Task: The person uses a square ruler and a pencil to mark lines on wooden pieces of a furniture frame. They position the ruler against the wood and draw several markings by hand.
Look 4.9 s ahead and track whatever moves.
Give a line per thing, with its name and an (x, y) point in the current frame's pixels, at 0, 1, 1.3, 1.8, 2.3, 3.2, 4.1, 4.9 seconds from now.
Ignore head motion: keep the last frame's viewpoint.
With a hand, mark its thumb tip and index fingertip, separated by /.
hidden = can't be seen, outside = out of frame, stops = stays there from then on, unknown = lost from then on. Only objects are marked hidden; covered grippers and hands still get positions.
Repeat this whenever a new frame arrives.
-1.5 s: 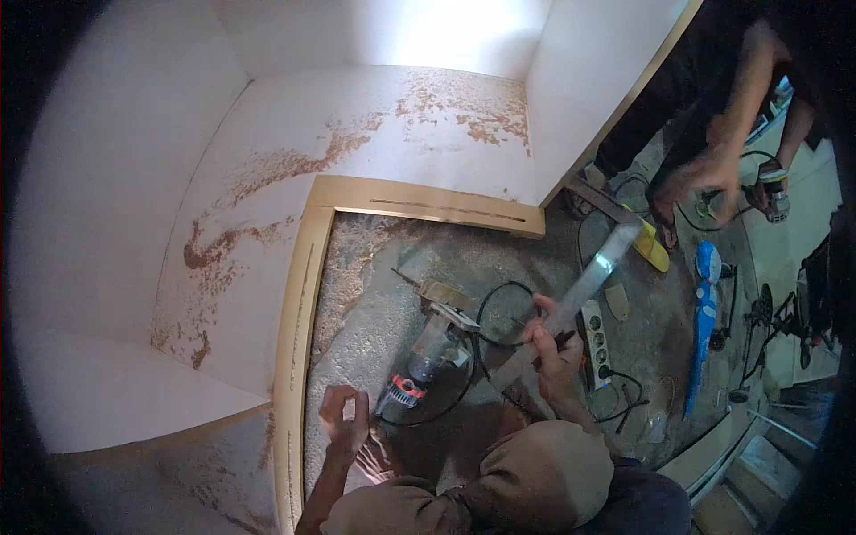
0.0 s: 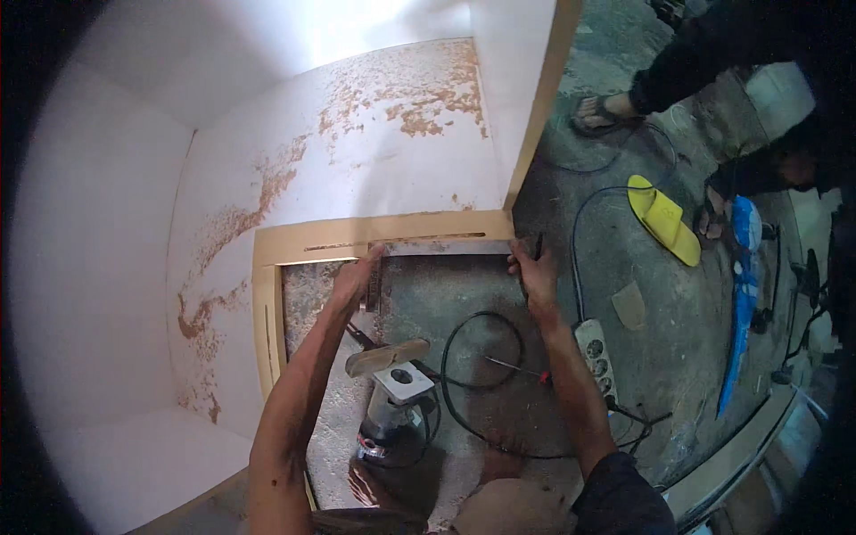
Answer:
black pencil: (538, 249) (538, 249) (542, 250) (542, 251) (542, 250) (535, 239) (533, 231) (530, 231)
right hand: (514, 240)/(520, 241) (506, 243)/(519, 242) (510, 241)/(523, 243) (512, 243)/(522, 249) (511, 240)/(527, 243) (506, 238)/(503, 236) (500, 238)/(503, 238) (496, 239)/(499, 237)

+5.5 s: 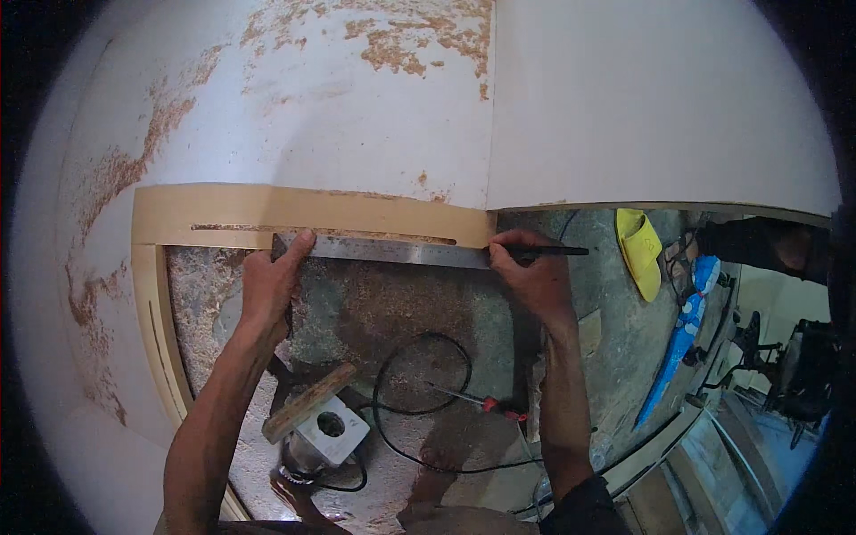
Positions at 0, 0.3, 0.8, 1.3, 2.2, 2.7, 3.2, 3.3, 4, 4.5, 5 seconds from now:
black pencil: (538, 250) (542, 252) (538, 270) (540, 256) (540, 258) (559, 284) (506, 231) (504, 230) (541, 241) (522, 239) (521, 235)
right hand: (495, 248)/(496, 243) (497, 250)/(499, 245) (508, 247)/(515, 234) (492, 242)/(497, 239) (489, 246)/(496, 241) (514, 241)/(514, 232) (462, 232)/(463, 228) (460, 231)/(461, 227) (500, 243)/(502, 238) (479, 238)/(481, 235) (476, 240)/(477, 238)

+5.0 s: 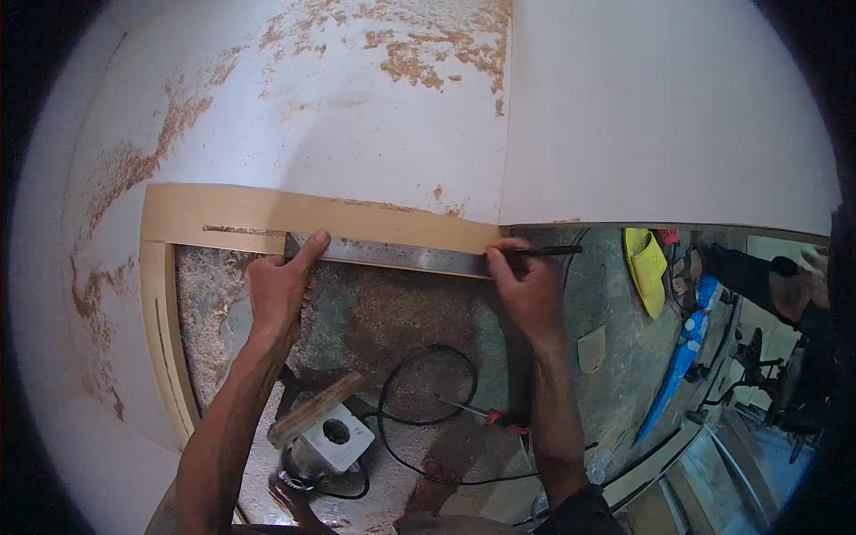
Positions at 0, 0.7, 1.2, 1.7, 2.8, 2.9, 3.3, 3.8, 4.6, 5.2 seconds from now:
metal square ruler: (384, 254) (337, 338) (217, 450) (244, 441) (211, 381) (208, 371) (185, 333) (189, 325) (197, 302) (194, 308)
black pencil: (535, 251) (527, 406) (409, 321) (532, 425) (208, 273) (200, 263) (183, 228) (198, 205) (205, 222) (193, 225)
left hand: (323, 235)/(310, 269) (227, 279)/(228, 314) (108, 442)/(132, 463) (166, 458)/(184, 471) (222, 438)/(233, 434) (223, 430)/(233, 423) (198, 391)/(208, 385) (229, 414)/(213, 408) (208, 354)/(189, 333) (212, 357)/(187, 334)
right hand: (491, 254)/(491, 253) (484, 374)/(483, 355) (399, 290)/(426, 240) (522, 410)/(521, 380) (200, 296)/(210, 294) (191, 285)/(201, 284) (176, 250)/(184, 250) (190, 226)/(201, 229) (192, 249)/(222, 244) (185, 250)/(210, 246)

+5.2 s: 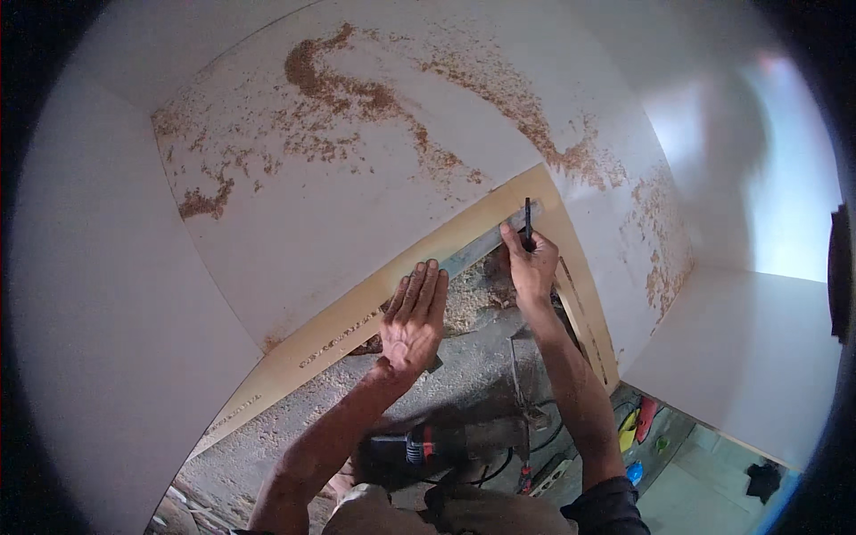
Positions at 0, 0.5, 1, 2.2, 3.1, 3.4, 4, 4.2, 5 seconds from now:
black pencil: (528, 225) (530, 225) (530, 225) (546, 214) (547, 214) (543, 212) (527, 207) (517, 203) (555, 182)
right hand: (504, 226)/(510, 243) (506, 227)/(511, 246) (506, 226)/(513, 246) (512, 224)/(537, 202) (515, 223)/(537, 204) (518, 220)/(538, 205) (492, 221)/(491, 219) (485, 222)/(487, 222) (527, 199)/(528, 197)

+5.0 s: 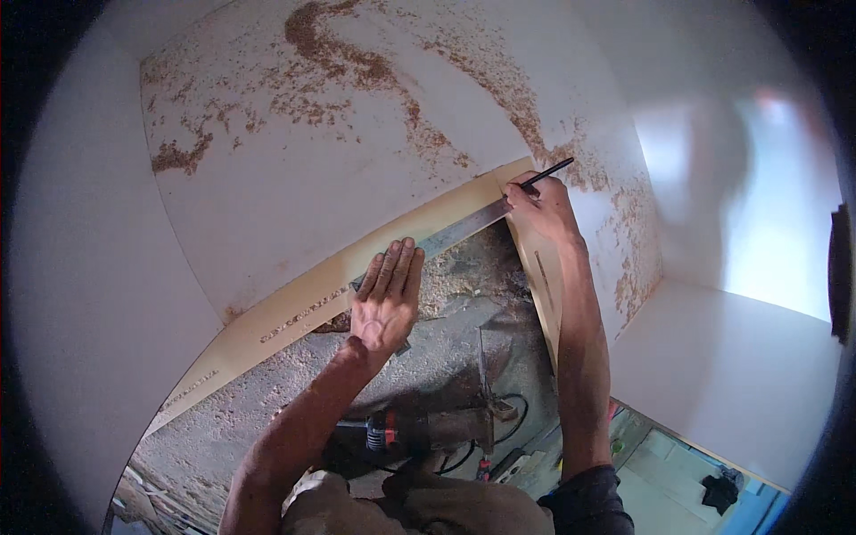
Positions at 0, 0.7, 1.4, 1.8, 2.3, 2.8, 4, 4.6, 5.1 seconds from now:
black pencil: (539, 177) (544, 175) (488, 204) (513, 207) (524, 236) (519, 222) (517, 230) (575, 204) (561, 188)
left hand: (402, 292)/(417, 252) (404, 291)/(415, 251) (404, 290)/(418, 253) (399, 291)/(417, 255) (399, 287)/(416, 261) (409, 279)/(414, 261) stops
right hand: (509, 189)/(510, 188) (521, 183)/(523, 182) (479, 208)/(487, 205) (481, 207)/(482, 200) (508, 225)/(522, 201) (522, 219)/(513, 202) (527, 222)/(513, 200) (545, 185)/(539, 184) (520, 192)/(521, 188)

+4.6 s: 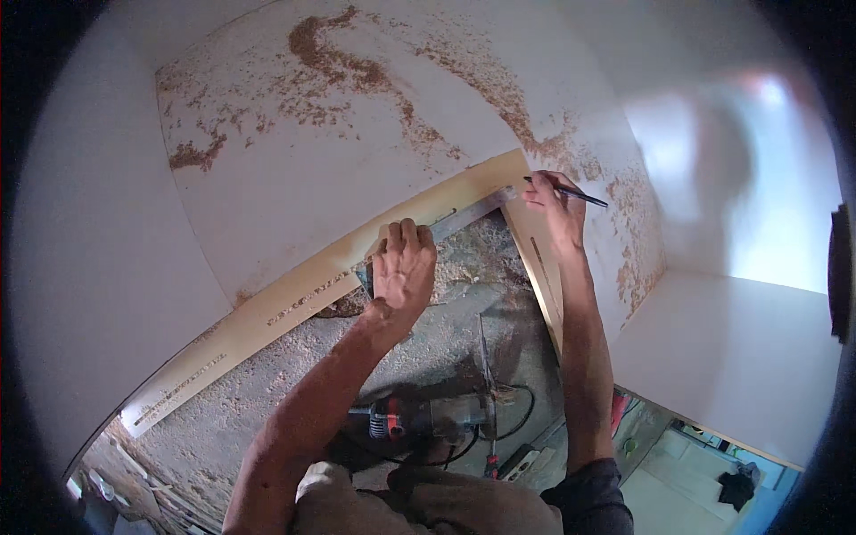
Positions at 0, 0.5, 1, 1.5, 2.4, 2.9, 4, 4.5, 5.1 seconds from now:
metal square ruler: (441, 229) (440, 230) (441, 229) (442, 230) (442, 230) (443, 229) (539, 257) (556, 244) (534, 226)
black pencil: (567, 191) (553, 178) (500, 183) (496, 182) (529, 170) hidden (549, 319) (546, 333) (552, 286)
left hand: (414, 261)/(417, 237) (413, 262)/(418, 239) (417, 261)/(416, 239) (415, 263)/(420, 237) (417, 262)/(421, 241) (417, 261)/(421, 239) (474, 289)/(483, 273) (538, 288)/(537, 277) (504, 190)/(512, 174)
right hand: (537, 174)/(533, 176) (514, 184)/(515, 180) (471, 201)/(473, 196) (471, 200)/(472, 196) (515, 179)/(520, 175) (501, 197)/(504, 186) (521, 305)/(516, 293) (544, 315)/(567, 285) (546, 285)/(557, 261)

